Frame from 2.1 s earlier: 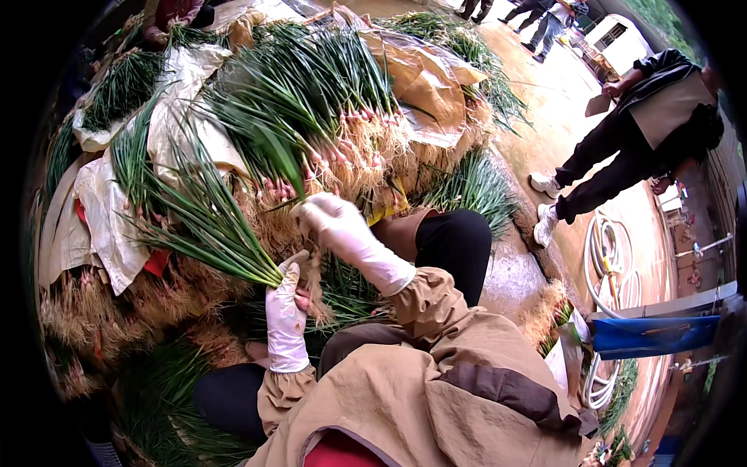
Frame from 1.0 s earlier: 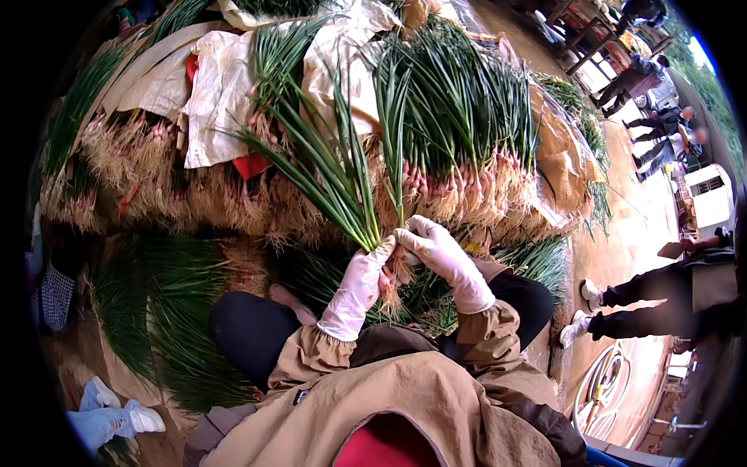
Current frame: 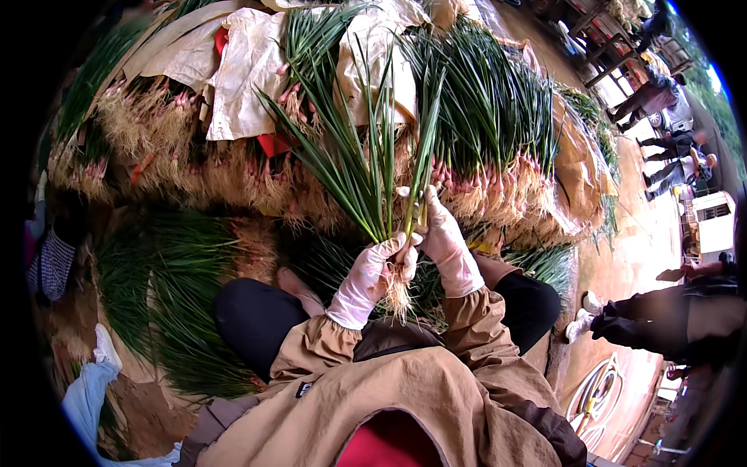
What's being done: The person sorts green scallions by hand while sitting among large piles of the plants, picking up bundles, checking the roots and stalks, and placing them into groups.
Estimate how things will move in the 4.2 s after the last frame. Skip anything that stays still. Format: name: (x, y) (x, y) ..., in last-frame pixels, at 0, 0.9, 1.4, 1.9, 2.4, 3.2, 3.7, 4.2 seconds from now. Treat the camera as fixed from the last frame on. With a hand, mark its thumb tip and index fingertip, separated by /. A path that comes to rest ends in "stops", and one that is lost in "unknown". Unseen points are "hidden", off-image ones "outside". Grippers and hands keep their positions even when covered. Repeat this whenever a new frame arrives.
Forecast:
bunch of green scallions: (368, 201) (373, 183) (376, 177) (350, 191) (350, 196) (329, 191) (363, 175) (320, 200)
thick green scallion: (419, 175) (422, 162) (206, 172) hidden hidden hidden hidden hidden
left hand: (402, 236)/(420, 244) (411, 229)/(423, 231) (399, 227)/(409, 224) (398, 235)/(411, 228) (399, 231)/(410, 228) (382, 230)/(398, 220) (414, 230)/(426, 224) (397, 237)/(409, 226)
right hand: (430, 188)/(411, 196) (422, 210)/(413, 209) (252, 209)/(241, 182) (494, 161)/(501, 153) (415, 209)/(415, 212) (447, 185)/(456, 189) (426, 207)/(421, 204) (572, 269)/(578, 267)

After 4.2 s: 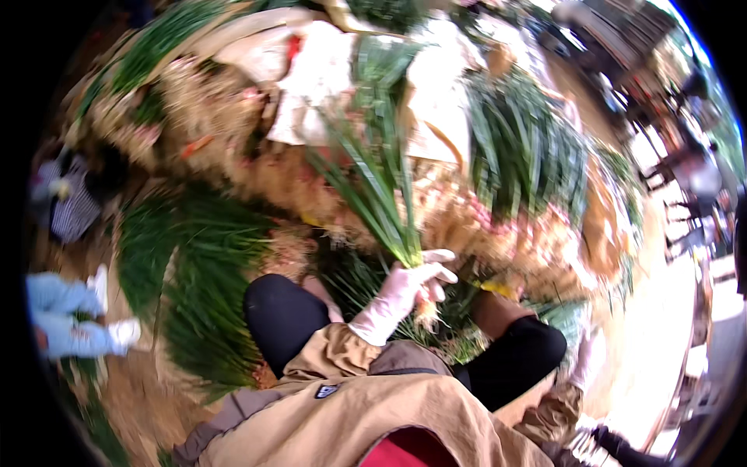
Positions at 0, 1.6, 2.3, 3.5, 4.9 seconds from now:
bunch of green scallions: (385, 216) (411, 201) (413, 205) (414, 217) (419, 232)
left hand: (446, 266)/(458, 260) (447, 256)/(462, 251) (442, 244)/(456, 238) (451, 265)/(469, 259) (456, 287)/(463, 295)
right hand: (587, 334)/(593, 334) (473, 244)/(470, 242) (490, 259)/(475, 253) (462, 270)/(452, 272) (490, 255)/(483, 264)

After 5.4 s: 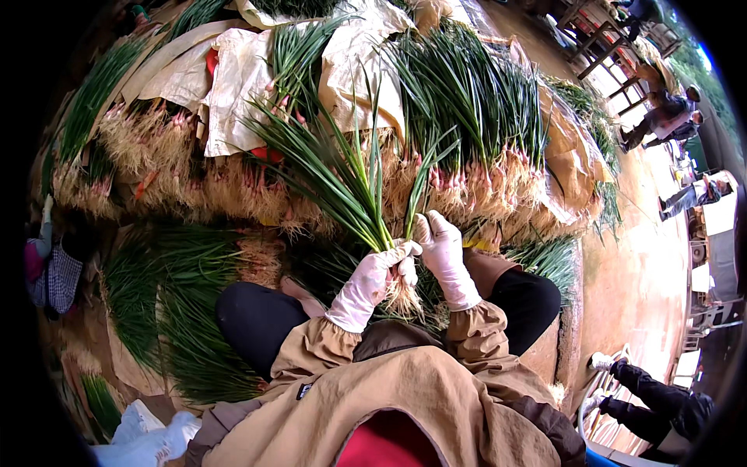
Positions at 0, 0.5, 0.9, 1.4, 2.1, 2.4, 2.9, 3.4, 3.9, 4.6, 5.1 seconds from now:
bunch of green scallions: (353, 204) (339, 199) (339, 206) (342, 199) (339, 205) (352, 204) (350, 202) (350, 199) (335, 194) (353, 203) (332, 197)
left hand: (400, 245)/(415, 253) (392, 240)/(410, 233) (396, 242)/(406, 244) (395, 243)/(408, 229) (399, 245)/(410, 247) (396, 243)/(409, 247) (386, 241)/(402, 248) (385, 242)/(401, 252) (390, 247)/(399, 233) (395, 243)/(406, 254) (384, 241)/(393, 241)
right hand: (420, 219)/(423, 221) (459, 150)/(468, 160) (405, 223)/(405, 228) (485, 162)/(495, 170) (411, 218)/(417, 210) (409, 216)/(406, 221) (398, 232)/(394, 233) (399, 222)/(387, 238) (460, 181)/(473, 188) (410, 221)/(402, 233) (431, 246)/(439, 238)

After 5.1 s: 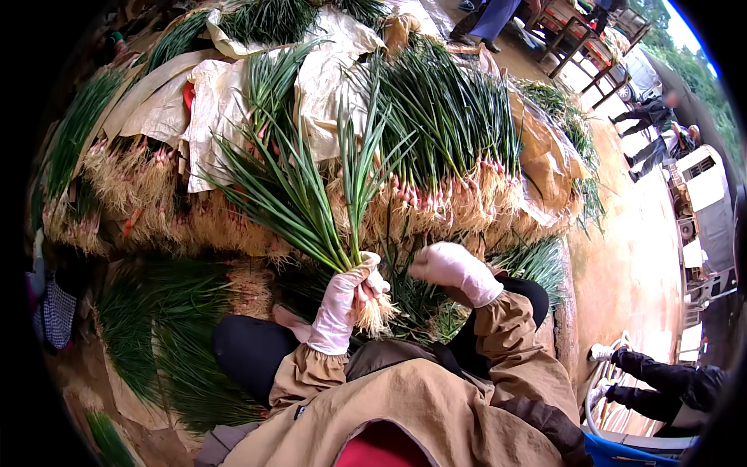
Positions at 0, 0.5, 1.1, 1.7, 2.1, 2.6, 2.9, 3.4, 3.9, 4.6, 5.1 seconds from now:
bunch of green scallions: (317, 222) (334, 221) (333, 209) (337, 227) (339, 227) (330, 215) (312, 210) (328, 216) (339, 216) (332, 225) (344, 224)
single green scallion: hidden hidden (470, 153) (394, 206) (398, 219) (567, 213) hidden hidden hidden hidden hidden
left hand: (372, 261)/(381, 260) (383, 256)/(395, 260) (370, 257)/(383, 248) (384, 265)/(391, 262) (385, 269)/(389, 260) (379, 267)/(384, 258) (372, 264)/(380, 258) (381, 258)/(389, 258) (381, 258)/(392, 261) (377, 262)/(387, 270) (374, 259)/(387, 256)
right hand: (418, 262)/(426, 253) (393, 231)/(397, 233) (458, 161)/(465, 170) (394, 237)/(395, 245) (417, 236)/(421, 242) (544, 229)/(537, 229) (552, 231)/(556, 233) (406, 216)/(404, 221) (403, 214)/(396, 222) (394, 232)/(399, 227) (396, 225)/(390, 229)

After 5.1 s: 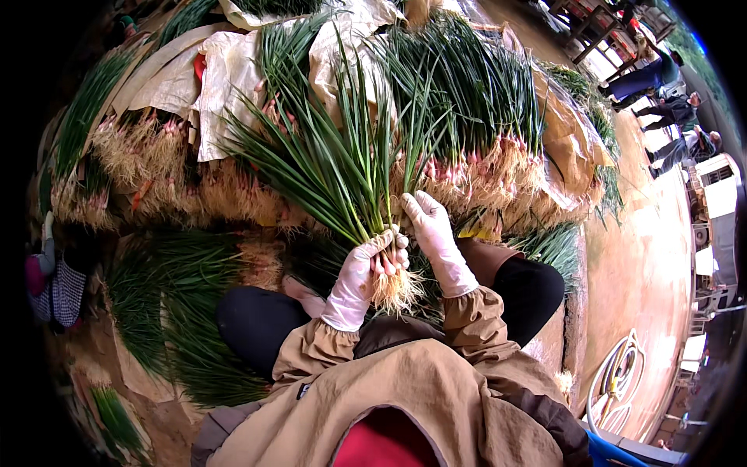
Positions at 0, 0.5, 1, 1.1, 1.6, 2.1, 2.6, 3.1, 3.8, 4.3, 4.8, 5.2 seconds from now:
bunch of green scallions: (353, 196) (354, 200) (334, 198) (333, 195) (331, 183) (339, 197) (345, 200) (317, 196) (342, 199) (342, 196) (342, 191) (318, 192)
single green scallion: (409, 181) (412, 197) (569, 197) (610, 225) hidden hidden hidden hidden hidden hidden hidden hidden
left hand: (383, 233)/(396, 231) (388, 238)/(398, 239) (388, 239)/(396, 232) (385, 238)/(392, 229) (380, 229)/(391, 220) (390, 234)/(398, 250) (388, 242)/(402, 246) (371, 237)/(380, 228) (385, 237)/(392, 248) (380, 237)/(395, 242) (384, 231)/(396, 238) (372, 241)/(379, 231)
right hand: (407, 199)/(401, 203) (420, 231)/(433, 240) (557, 218)/(548, 219) (593, 240)/(585, 243) (451, 139)/(462, 144) (399, 208)/(395, 216) (407, 220)/(398, 229) (424, 251)/(432, 250) (389, 207)/(391, 219) (389, 194)/(377, 205) (395, 197)/(386, 203) (414, 229)/(424, 230)

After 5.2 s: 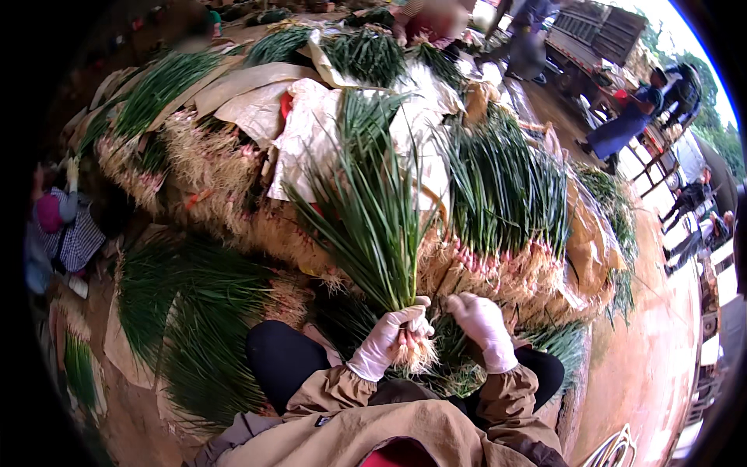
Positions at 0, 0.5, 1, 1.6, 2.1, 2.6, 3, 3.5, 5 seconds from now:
bunch of green scallions: (383, 257) (401, 256) (398, 263) (395, 256) (396, 266) (407, 269) (409, 256) (393, 259) (409, 274)
single green scallion: hidden hidden hidden (492, 227) (451, 264) (457, 269) (443, 265) (618, 331) hidden
left hand: (419, 310)/(426, 304) (438, 314)/(445, 321) (424, 309)/(433, 320) (422, 302)/(426, 297) (428, 307)/(431, 304) (434, 313)/(440, 315) (432, 314)/(434, 309) (425, 312)/(430, 305) (431, 314)/(442, 317)
right hand: (451, 309)/(458, 312) (448, 298)/(447, 303) (436, 282)/(433, 289) (491, 246)/(492, 250) (456, 291)/(451, 289) (451, 293)/(443, 295) (448, 296)/(436, 306) (599, 339)/(597, 339) (456, 281)/(443, 290)

